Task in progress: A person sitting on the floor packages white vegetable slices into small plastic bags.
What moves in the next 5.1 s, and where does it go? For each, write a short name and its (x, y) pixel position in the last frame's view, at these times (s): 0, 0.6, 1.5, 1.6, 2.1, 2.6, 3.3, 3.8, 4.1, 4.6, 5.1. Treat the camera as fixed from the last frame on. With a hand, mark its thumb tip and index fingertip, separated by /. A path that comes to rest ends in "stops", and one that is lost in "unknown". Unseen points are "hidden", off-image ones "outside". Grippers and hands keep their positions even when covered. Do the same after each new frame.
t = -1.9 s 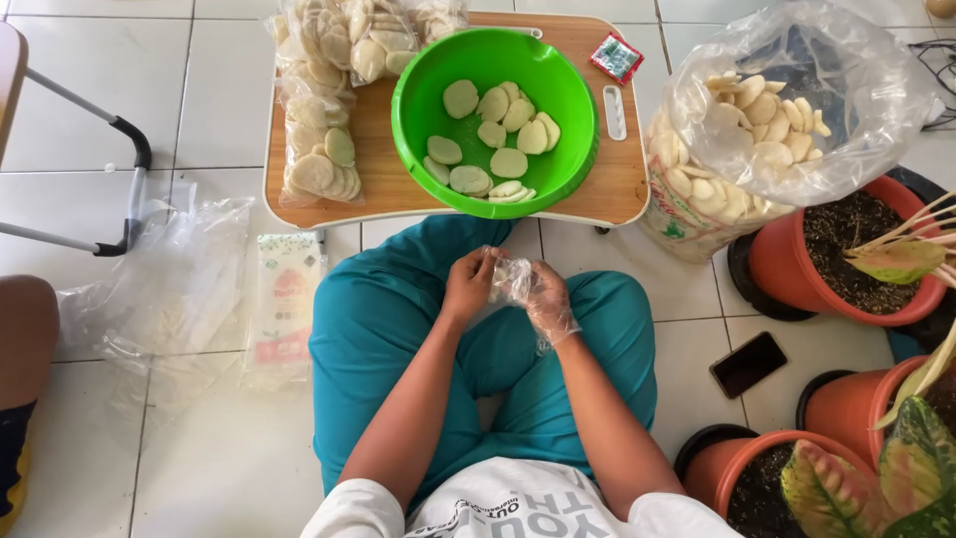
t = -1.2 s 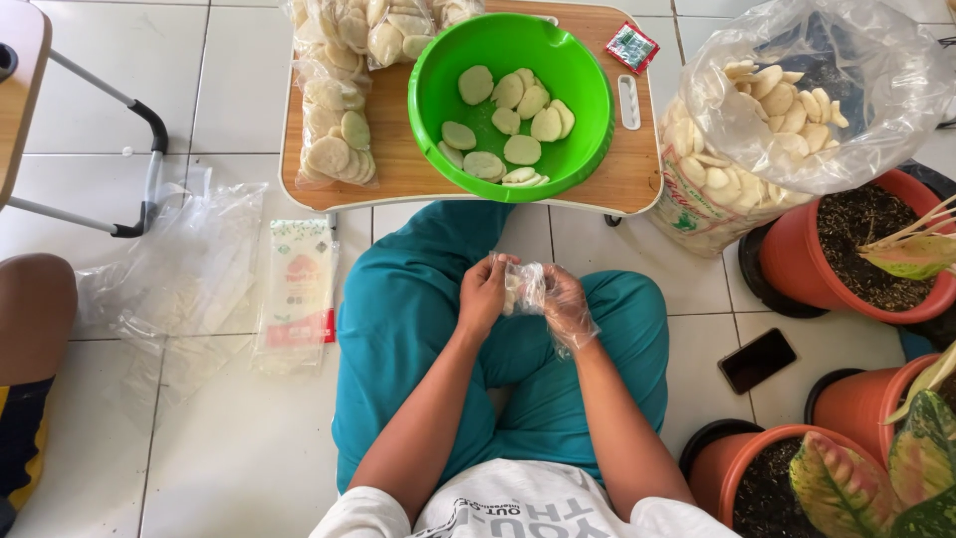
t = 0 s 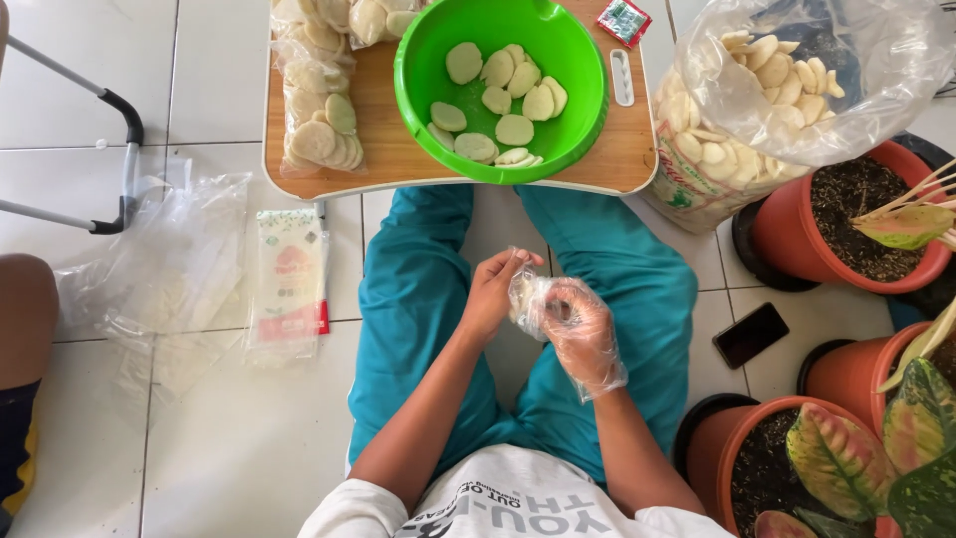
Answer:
small clear plastic bag of slices: (527, 297) (508, 284) (510, 254) (499, 251) (480, 244) (480, 247) (473, 246) stops
round white vegetable slice: (539, 102) (539, 102) (539, 102) (539, 102) (539, 102) hidden hidden hidden (484, 214) (483, 241) (483, 237)
left hand: (524, 251)/(542, 261) (490, 236)/(509, 244) (492, 234)/(500, 233) (470, 228)/(475, 228) (435, 216)/(456, 222) (452, 228)/(476, 222) (443, 227)/(468, 221) (440, 216)/(456, 229) (428, 216)/(442, 227) (432, 226)/(437, 217) (462, 247)/(443, 219)
right hand: (534, 310)/(542, 304) (517, 286)/(518, 284) (522, 255)/(520, 258) (509, 252)/(510, 246) (510, 245)/(500, 230) (515, 79)/(501, 61) (514, 101)/(521, 84) unknown

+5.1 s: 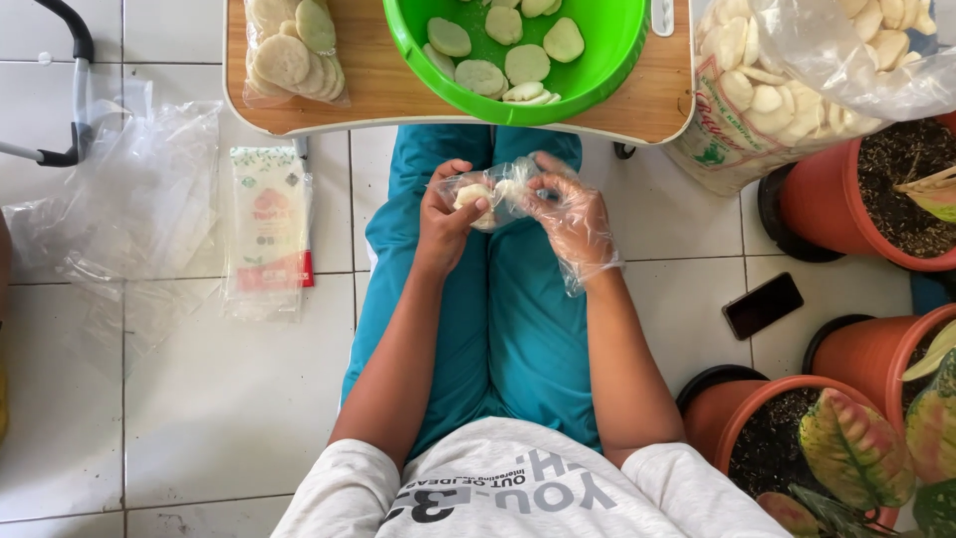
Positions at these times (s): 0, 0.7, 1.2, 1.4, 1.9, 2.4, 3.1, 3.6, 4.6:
small clear plastic bag of slices: (490, 197) (491, 198) (474, 208) (483, 213) (481, 215) (474, 225) (495, 260) (514, 308) (479, 334)
round white vegetable slice: (509, 190) (505, 187) (478, 201) (473, 205) hidden hidden hidden hidden hidden
left hand: (486, 200)/(464, 165) (487, 206)/(475, 164) (486, 222)/(463, 166) (497, 234)/(472, 170) (468, 205)/(468, 171) (434, 184)/(459, 197) (443, 186)/(472, 208) (468, 216)/(497, 242) (421, 259)/(450, 280)
right hand: (524, 198)/(529, 190) (527, 185)/(527, 187) (487, 210)/(499, 216) (492, 219)/(499, 229) (499, 218)/(493, 205) (497, 219)/(492, 215) (522, 283)/(513, 271) (542, 359)/(536, 336) (522, 342)/(501, 336)

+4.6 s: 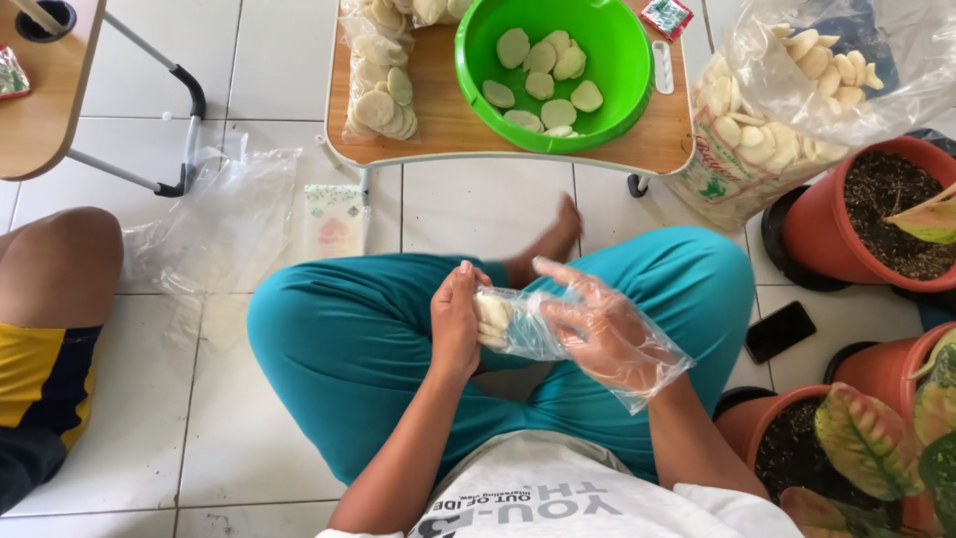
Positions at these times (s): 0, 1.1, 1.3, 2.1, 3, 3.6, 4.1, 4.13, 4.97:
small clear plastic bag of slices: (512, 321) (556, 244) (550, 228) (540, 252) (545, 233) (512, 237) (504, 249) (505, 250) (514, 255)
left hand: (464, 263)/(487, 282) (550, 232)/(541, 231) (532, 209)/(535, 218) (526, 245)/(518, 263) (523, 215)/(527, 210) (490, 245)/(496, 236) (474, 254)/(484, 245) (474, 255)/(484, 246) (484, 256)/(497, 244)
right hand: (549, 322)/(533, 316) (550, 234)/(547, 225) (559, 222)/(563, 201) (534, 244)/(527, 223) (544, 225)/(546, 215) (513, 246)/(520, 240) (522, 242)/(510, 228) (523, 241)/(510, 227) (524, 253)/(510, 239)

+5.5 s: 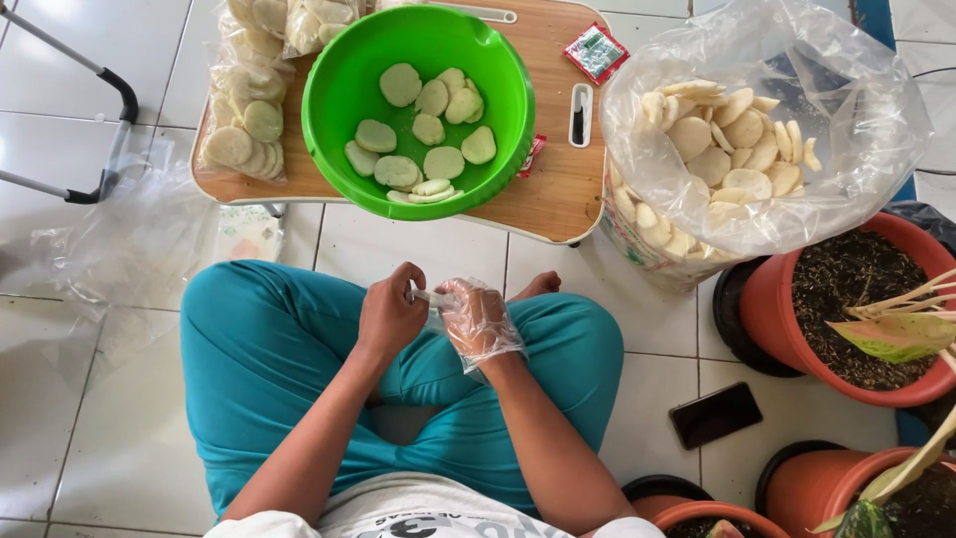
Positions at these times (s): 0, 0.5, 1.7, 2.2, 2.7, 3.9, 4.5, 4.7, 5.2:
small clear plastic bag of slices: (433, 305) (441, 301) (436, 264) (414, 265) (413, 280) (415, 275) (418, 271) (418, 274) (424, 269)
round white vegetable slice: (375, 136) (375, 136) (375, 136) (375, 144) (261, 173) (400, 274) (408, 272) (402, 284) (408, 281)
left hand: (409, 301)/(423, 286) (418, 284)/(422, 284) (408, 263)/(433, 243) (393, 239)/(419, 239) (387, 254)/(412, 244) (424, 299)/(428, 243) (403, 262)/(422, 240) (404, 263)/(420, 240) (418, 288)/(425, 244)
right hand: (444, 308)/(434, 290) (450, 294)/(453, 284) (428, 137)/(438, 119) (408, 141)/(428, 134) (335, 171)/(338, 152) (427, 281)/(427, 268) (421, 283)/(432, 265) (419, 287)/(425, 274) (426, 276)/(437, 272)

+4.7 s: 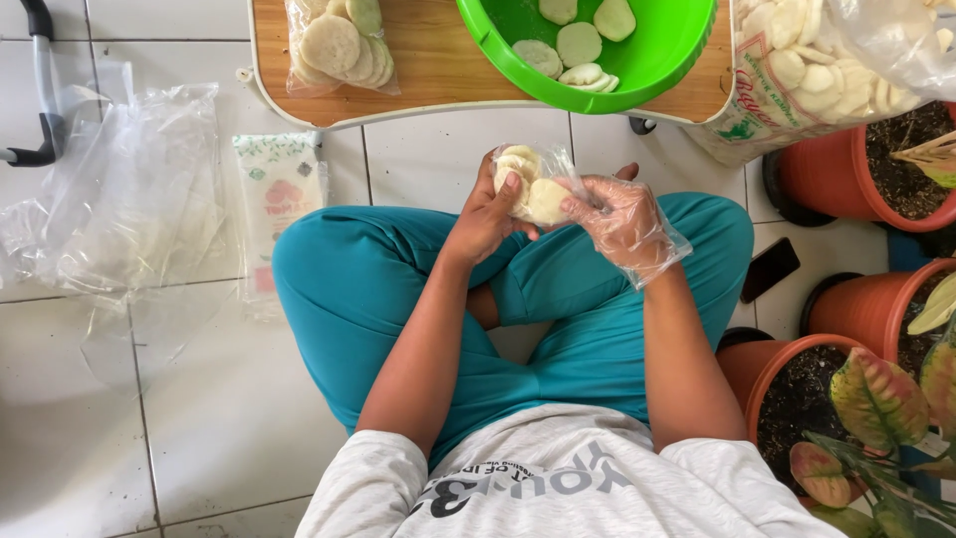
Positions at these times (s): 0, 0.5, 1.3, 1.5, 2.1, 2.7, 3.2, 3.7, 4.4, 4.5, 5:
round white vegetable slice: (548, 200) (551, 195) (545, 191) (537, 187) (524, 204) (508, 200) (508, 211) (511, 224) (490, 218) stops
left hand: (509, 173)/(511, 143) (528, 202)/(519, 147) (519, 194)/(511, 131) (508, 186)/(498, 128) (516, 193)/(504, 138) (485, 170)/(499, 134) (487, 175)/(500, 153) (503, 189)/(509, 139) (472, 153)/(504, 149) (482, 157)/(501, 164) (483, 152)/(487, 162)
right hand: (561, 201)/(561, 185) (565, 187)/(571, 181) (564, 181)/(577, 187) (551, 187)/(563, 181) (538, 206)/(552, 197) (543, 210)/(555, 209) (561, 195)/(564, 165) (558, 196)/(572, 182) (575, 184)/(579, 182) (581, 175)/(585, 168) (624, 153)/(634, 153)

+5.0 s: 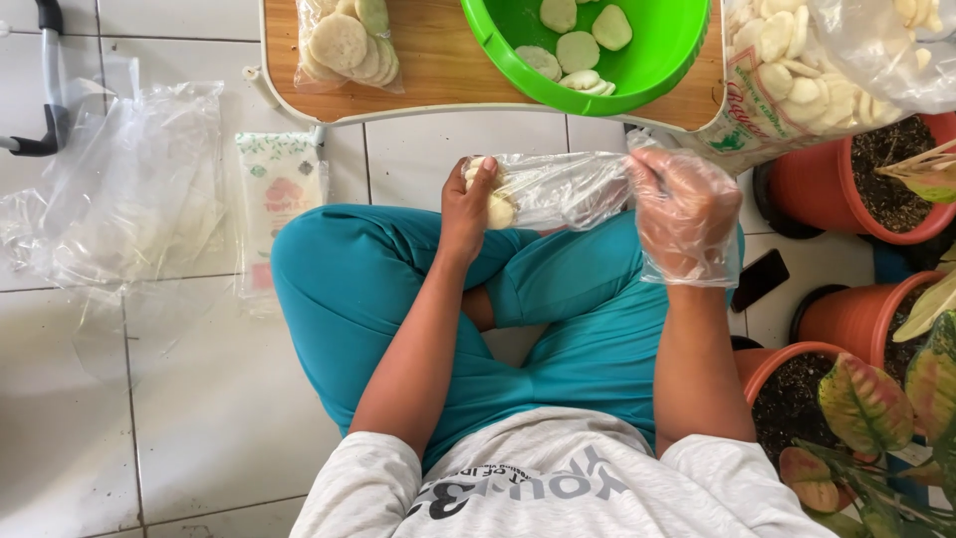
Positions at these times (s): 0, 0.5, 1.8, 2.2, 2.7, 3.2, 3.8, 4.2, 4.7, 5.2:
small clear plastic bag of slices: (539, 191) (542, 188) (530, 188) (502, 181) (505, 186) (505, 180) (515, 186) (501, 174) (507, 169) (511, 168)
round white vegetable slice: (499, 212) (498, 210) (478, 207) (466, 205) (468, 204) (467, 199) (472, 201) (470, 195) stops
round white vegetable slice: hidden hidden hidden outside hidden hidden (667, 178) (620, 167) (634, 132) (638, 130)
left hand: (485, 157)/(489, 166) (474, 156)/(480, 162) (461, 154)/(490, 164) (449, 160)/(474, 156) (448, 154)/(470, 160) (446, 154)/(469, 152) (456, 145)/(472, 155) (448, 140)/(464, 151) stops
right hand: (623, 157)/(632, 157) (556, 218)/(575, 229) (656, 220)/(666, 206) (587, 40)/(581, 6) unknown

